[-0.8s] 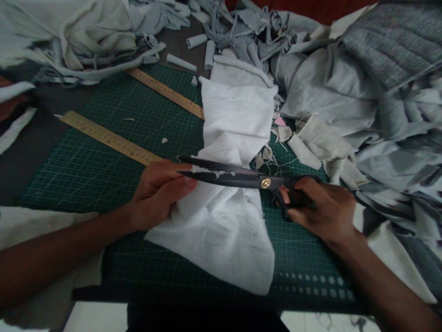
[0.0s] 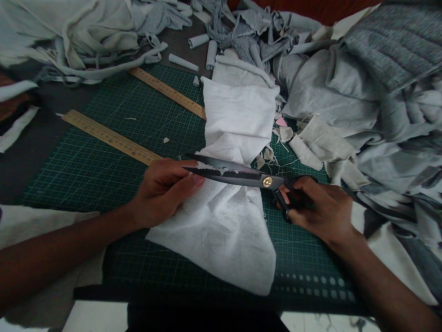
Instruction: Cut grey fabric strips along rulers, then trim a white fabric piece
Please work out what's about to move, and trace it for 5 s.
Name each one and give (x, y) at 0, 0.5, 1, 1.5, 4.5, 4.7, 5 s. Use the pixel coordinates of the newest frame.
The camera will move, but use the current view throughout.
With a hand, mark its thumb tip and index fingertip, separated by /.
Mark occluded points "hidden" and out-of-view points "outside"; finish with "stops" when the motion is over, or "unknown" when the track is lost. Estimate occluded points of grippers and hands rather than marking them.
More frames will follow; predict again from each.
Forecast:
large black tailor's scissors: (257, 180) (258, 181) (260, 180) (377, 103) (279, 187) (279, 185) (274, 182)
left hand: (209, 177)/(190, 200) (205, 179)/(213, 189) (197, 169)/(202, 189) (198, 163)/(203, 185) (203, 193)/(220, 179) (206, 194)/(212, 179) (209, 179)/(215, 158)
right hand: (290, 194)/(291, 197) (288, 195)/(290, 196) (284, 194)/(290, 195) (330, 166)/(333, 166) (297, 199)/(307, 196) (296, 199)/(307, 195) (293, 197)/(304, 194)

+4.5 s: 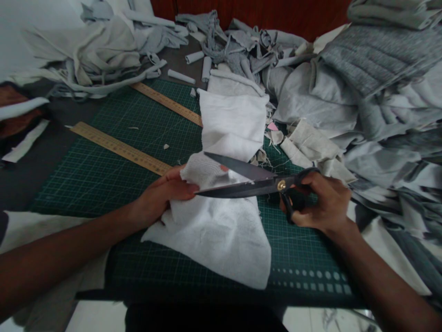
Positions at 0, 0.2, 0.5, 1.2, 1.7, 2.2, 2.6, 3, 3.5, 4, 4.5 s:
large black tailor's scissors: (271, 185) (271, 184) (267, 181) (264, 179) (261, 182) (263, 190) (259, 190) (259, 190) stops
left hand: (200, 191)/(215, 178) (203, 192)/(208, 178) (205, 178)/(211, 161) (208, 168)/(207, 158) (207, 170)/(204, 161) (201, 180)/(196, 202) (214, 187)/(214, 193) (212, 187)/(206, 203) (207, 185)/(204, 194) (213, 185)/(203, 197) (212, 186)/(201, 196)
right hand: (288, 196)/(296, 193) (287, 196)/(296, 192) (285, 194)/(293, 190) (281, 193)/(290, 189) (283, 193)/(290, 190) (284, 194)/(291, 194) (283, 195)/(289, 196) stops

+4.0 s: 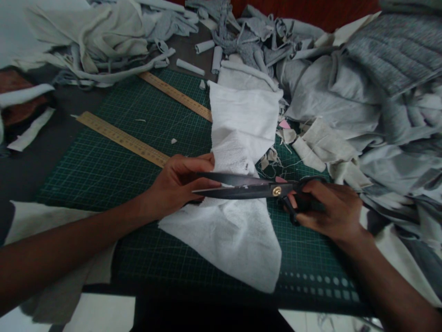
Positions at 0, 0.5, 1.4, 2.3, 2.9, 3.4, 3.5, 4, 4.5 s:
large black tailor's scissors: (266, 190) (266, 190) (284, 188) (269, 190) (268, 188) stops
left hand: (229, 185)/(215, 197) (228, 186)/(214, 195) (227, 191)/(209, 200) (228, 191)/(220, 199) (226, 190)/(218, 196) (223, 193)/(213, 195) (225, 192)/(212, 197) (227, 196)/(209, 197) (217, 179)/(213, 196)

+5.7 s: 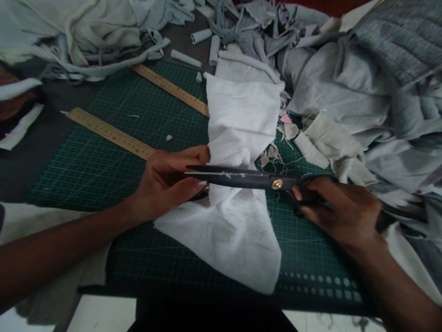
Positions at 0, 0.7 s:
large black tailor's scissors: (266, 182) (276, 168)
left hand: (213, 186)/(198, 201) (225, 197)/(201, 198)

